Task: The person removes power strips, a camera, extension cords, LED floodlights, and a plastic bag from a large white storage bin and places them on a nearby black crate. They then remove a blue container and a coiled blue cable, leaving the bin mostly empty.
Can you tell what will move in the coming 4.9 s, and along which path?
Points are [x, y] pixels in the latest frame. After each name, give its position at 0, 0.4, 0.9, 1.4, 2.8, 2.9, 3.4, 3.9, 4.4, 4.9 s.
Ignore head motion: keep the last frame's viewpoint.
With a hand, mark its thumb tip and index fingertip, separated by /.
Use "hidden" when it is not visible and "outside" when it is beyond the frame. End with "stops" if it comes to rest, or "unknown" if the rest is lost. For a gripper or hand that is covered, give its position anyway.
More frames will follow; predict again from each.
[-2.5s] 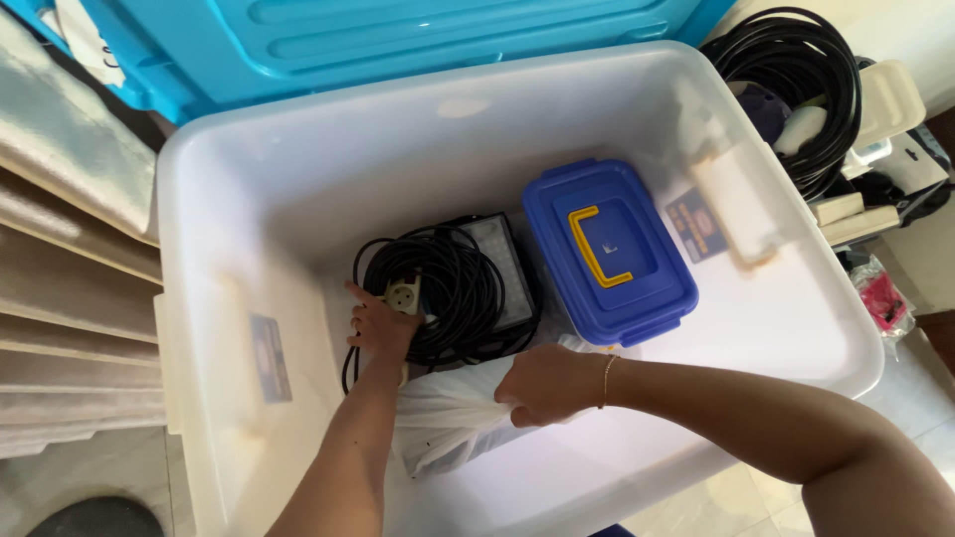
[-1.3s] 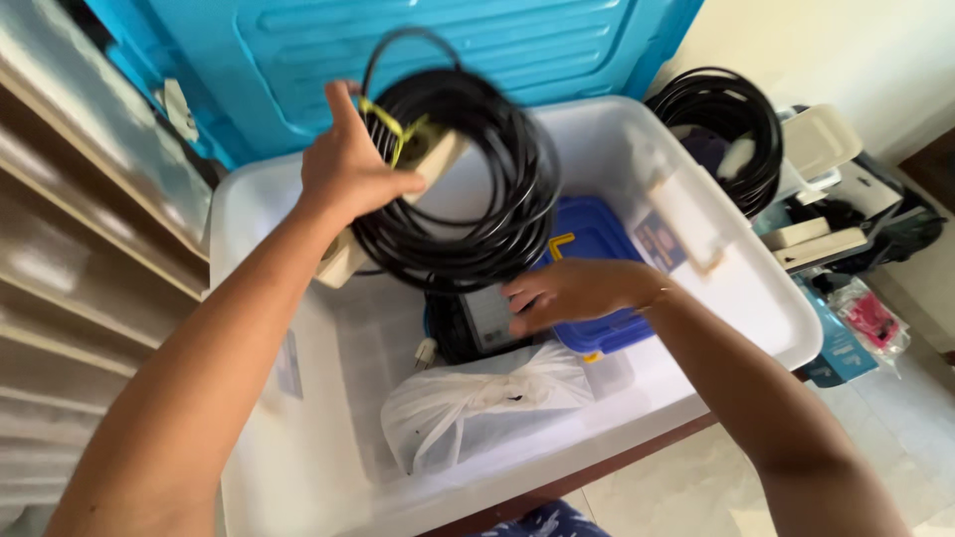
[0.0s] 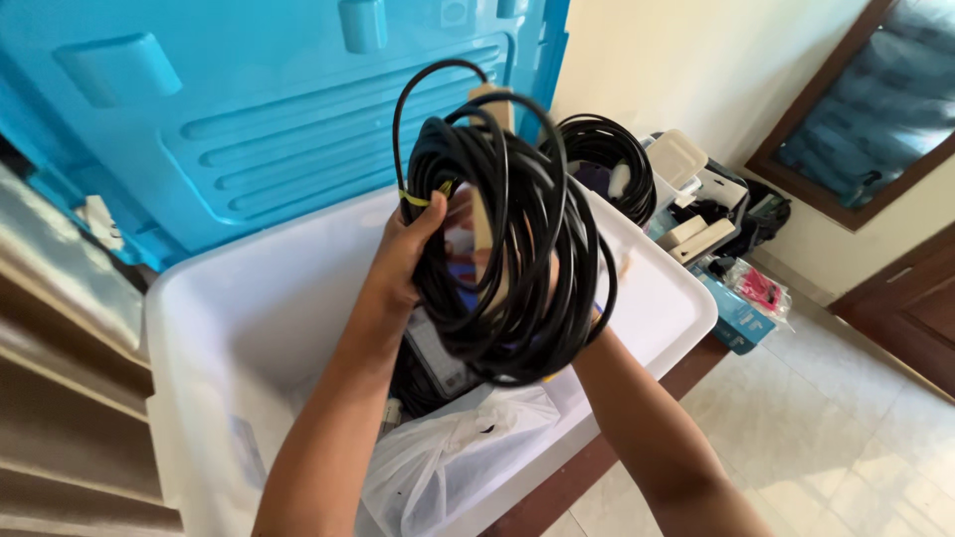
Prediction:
beige power strip with coiled black cord: [504, 239] [509, 299] [389, 273] [370, 257] [501, 223] [500, 225] [486, 237] [521, 258] [511, 244] [506, 256]
left hand: [434, 199]/[450, 191] [451, 251]/[464, 229] [358, 208]/[404, 191] [362, 194]/[405, 184] [394, 175]/[402, 154] [421, 185]/[407, 157] [428, 193]/[434, 201] [415, 201]/[403, 191] [453, 200]/[429, 178] [485, 198]/[491, 169]
right hand: [521, 236]/[504, 217] [584, 214]/[512, 198] [579, 221]/[477, 205] [545, 234]/[494, 230] [596, 235]/[560, 224] [595, 225]/[562, 224] [593, 220]/[504, 222] [659, 202]/[543, 213] [580, 237]/[574, 217] [552, 219]/[557, 186]

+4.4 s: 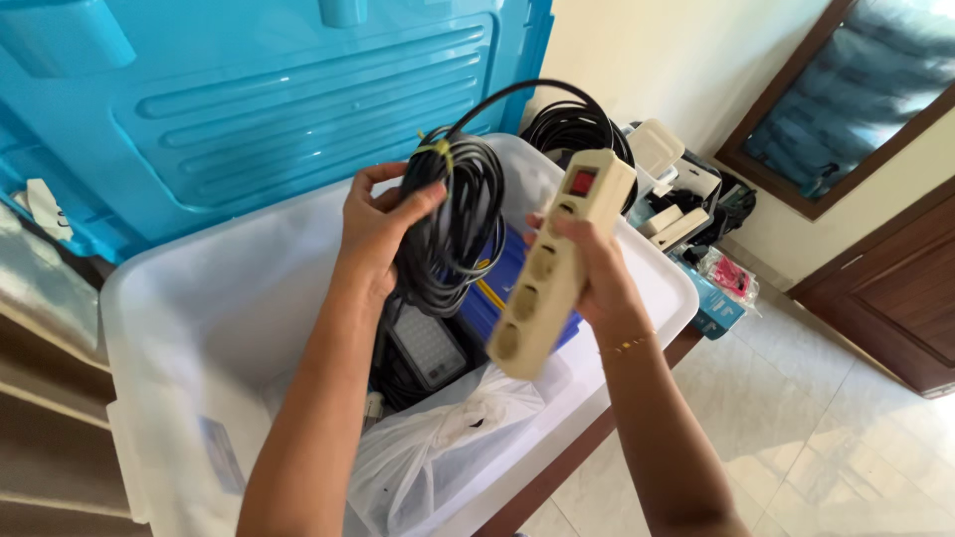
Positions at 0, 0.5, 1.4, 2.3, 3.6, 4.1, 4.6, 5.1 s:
beige power strip with coiled black cord: [495, 236] [494, 248] [537, 198] [504, 217] [702, 113] [657, 90] [613, 128] [609, 139]
left hand: [433, 193]/[406, 171] [468, 190]/[471, 160] [477, 279]/[529, 284] [554, 264]/[572, 240] [683, 108]/[683, 106] [642, 77]/[638, 63] [585, 103]/[566, 89] [563, 115]/[574, 52]
right hand: [565, 226]/[557, 206] [535, 208]/[537, 174] [624, 213]/[596, 208] [590, 211]/[567, 215] [832, 108]/[802, 82] [764, 84]/[763, 66] [685, 116]/[697, 105] [716, 102]/[721, 91]

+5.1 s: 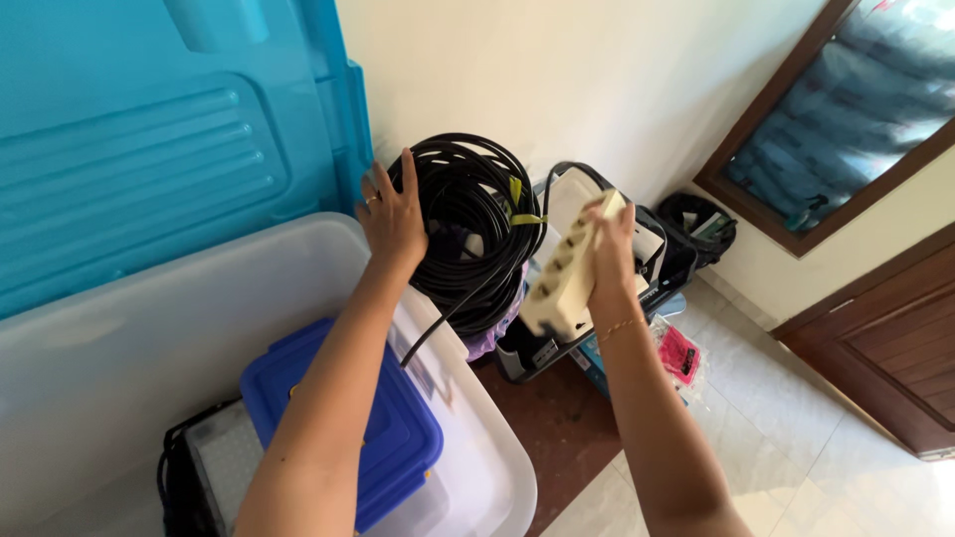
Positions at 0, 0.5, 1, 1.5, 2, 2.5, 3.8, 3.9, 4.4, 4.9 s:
beige power strip with coiled black cord: [495, 231] [479, 211] [476, 213] [466, 217] [481, 232] stops
LED floodlight with black cord and cream plug: [227, 459] [227, 459] [227, 459] [227, 459] [227, 459] [227, 459] [264, 488] [280, 484] stops
left hand: [408, 219]/[404, 148] [473, 211]/[450, 161] [477, 249]/[477, 184] [496, 255]/[472, 173] [353, 344]/[331, 262] [208, 514]/[253, 391] [248, 494]/[258, 495] [255, 504]/[265, 504] [275, 503]/[253, 502] [229, 504]/[202, 503]
right hand: [588, 217]/[606, 195] [503, 148]/[561, 126] [520, 197]/[525, 182] [501, 225]/[528, 196] [395, 324]/[442, 274] [260, 458]/[304, 392] [240, 521]/[285, 480] [267, 521]/[307, 478] [290, 510]/[326, 477] [297, 529]/[336, 476]

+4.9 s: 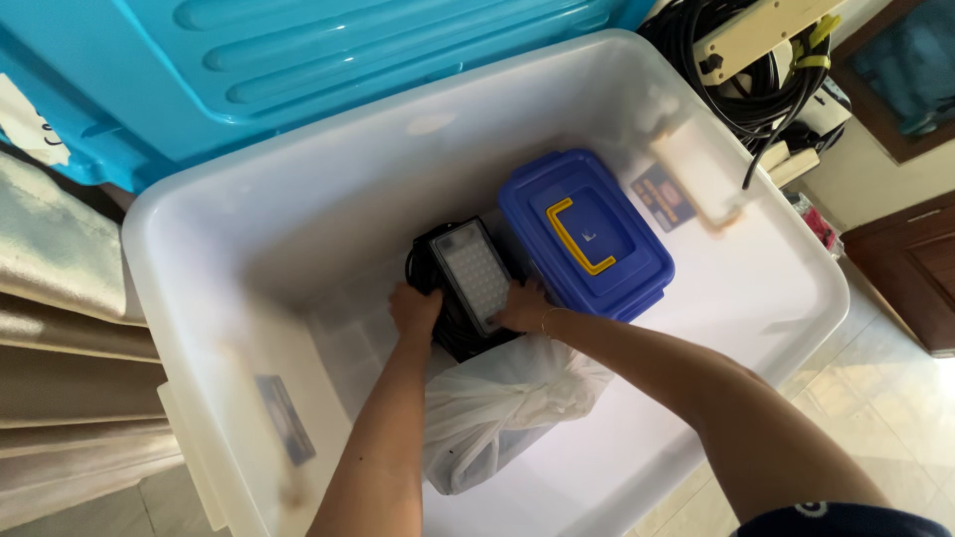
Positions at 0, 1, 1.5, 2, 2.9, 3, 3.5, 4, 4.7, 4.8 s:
LED floodlight with black cord and cream plug: [476, 277] [479, 278] [472, 279] [436, 259] [763, 78] [782, 79] [611, 150] [596, 136] [666, 142] [710, 133]
left hand: [438, 289]/[407, 286] [444, 276]/[435, 278] [421, 269]/[422, 258] [391, 266]/[388, 241] [398, 33]/[412, 37] [504, 158]/[538, 127] [547, 225]/[565, 194] [548, 217]/[560, 179] [494, 130]/[528, 164] [443, 121]/[533, 162]
right hand: [493, 321]/[520, 285] [481, 293]/[520, 278] [480, 296]/[511, 269] [458, 267]/[484, 213] [803, 129]/[750, 92] [811, 128]/[749, 94] [661, 165]/[604, 161] [628, 169]/[639, 128] [691, 174]/[649, 146] [729, 167]/[687, 137]

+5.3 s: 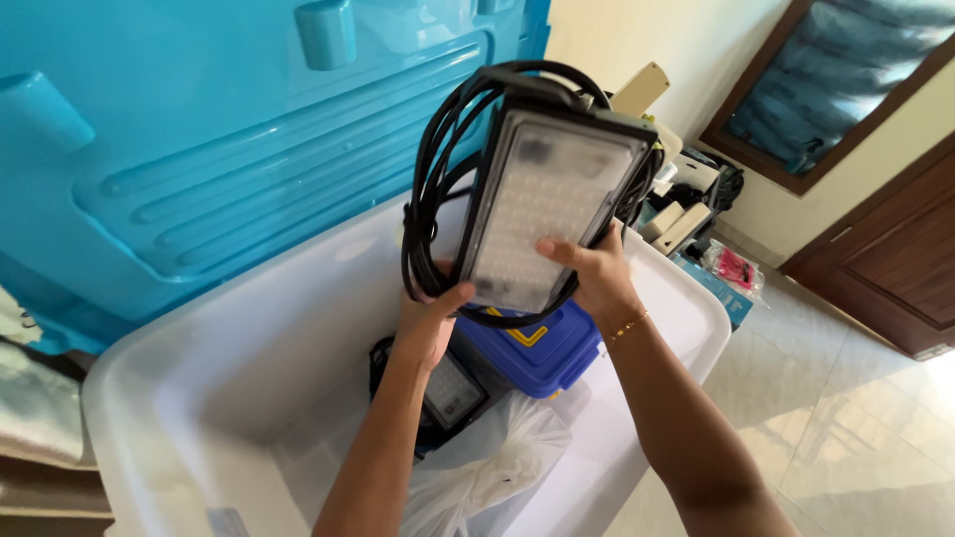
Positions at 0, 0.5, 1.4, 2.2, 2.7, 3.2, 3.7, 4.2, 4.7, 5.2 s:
LED floodlight with black cord and cream plug: [549, 209] [536, 200] [540, 222] [512, 242] [545, 245] [499, 242] [477, 233] [495, 233] [474, 245] [435, 223]
left hand: [469, 287]/[456, 262] [457, 298]/[457, 261] [466, 324]/[456, 268] [433, 301]/[452, 258] [497, 358]/[498, 315] [427, 291]/[434, 262] [360, 274]/[385, 254] [402, 262]/[397, 247] [397, 266]/[399, 259] [340, 228]/[348, 210]
right hand: [543, 248]/[556, 203] [571, 195]/[540, 189] [607, 193]/[554, 176] [561, 192]/[553, 190] [641, 184]/[565, 175] [617, 178]/[566, 188] [576, 208]/[556, 218] [602, 199]/[582, 211] [572, 227]/[536, 184] [521, 248]/[464, 265]

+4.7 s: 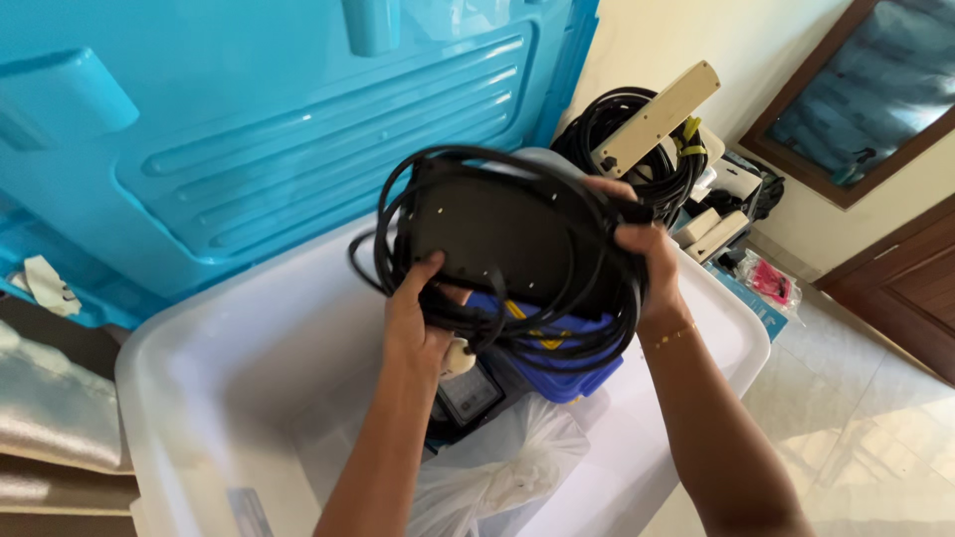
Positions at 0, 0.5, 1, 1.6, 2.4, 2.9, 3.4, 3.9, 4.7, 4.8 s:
LED floodlight with black cord and cream plug: [515, 242] [478, 216] [569, 232] [530, 268] [508, 262] [541, 304] [494, 311] [569, 285] [579, 245] [605, 241]
left hand: [433, 257]/[436, 250] [382, 215]/[390, 197] [475, 211]/[419, 171] [461, 287]/[449, 200] [488, 288]/[467, 253] [487, 332]/[467, 293] [461, 301]/[447, 262] [443, 310]/[500, 256] [535, 214]/[530, 203] [573, 211]/[559, 199]
right hand: [622, 231]/[585, 183] [565, 248]/[503, 262] [561, 270]/[507, 298] [573, 240]/[542, 240] [551, 279]/[575, 250] [619, 276]/[575, 269] [550, 339]/[611, 256] [530, 216]/[578, 206] [646, 202]/[628, 216] [674, 200]/[646, 220]

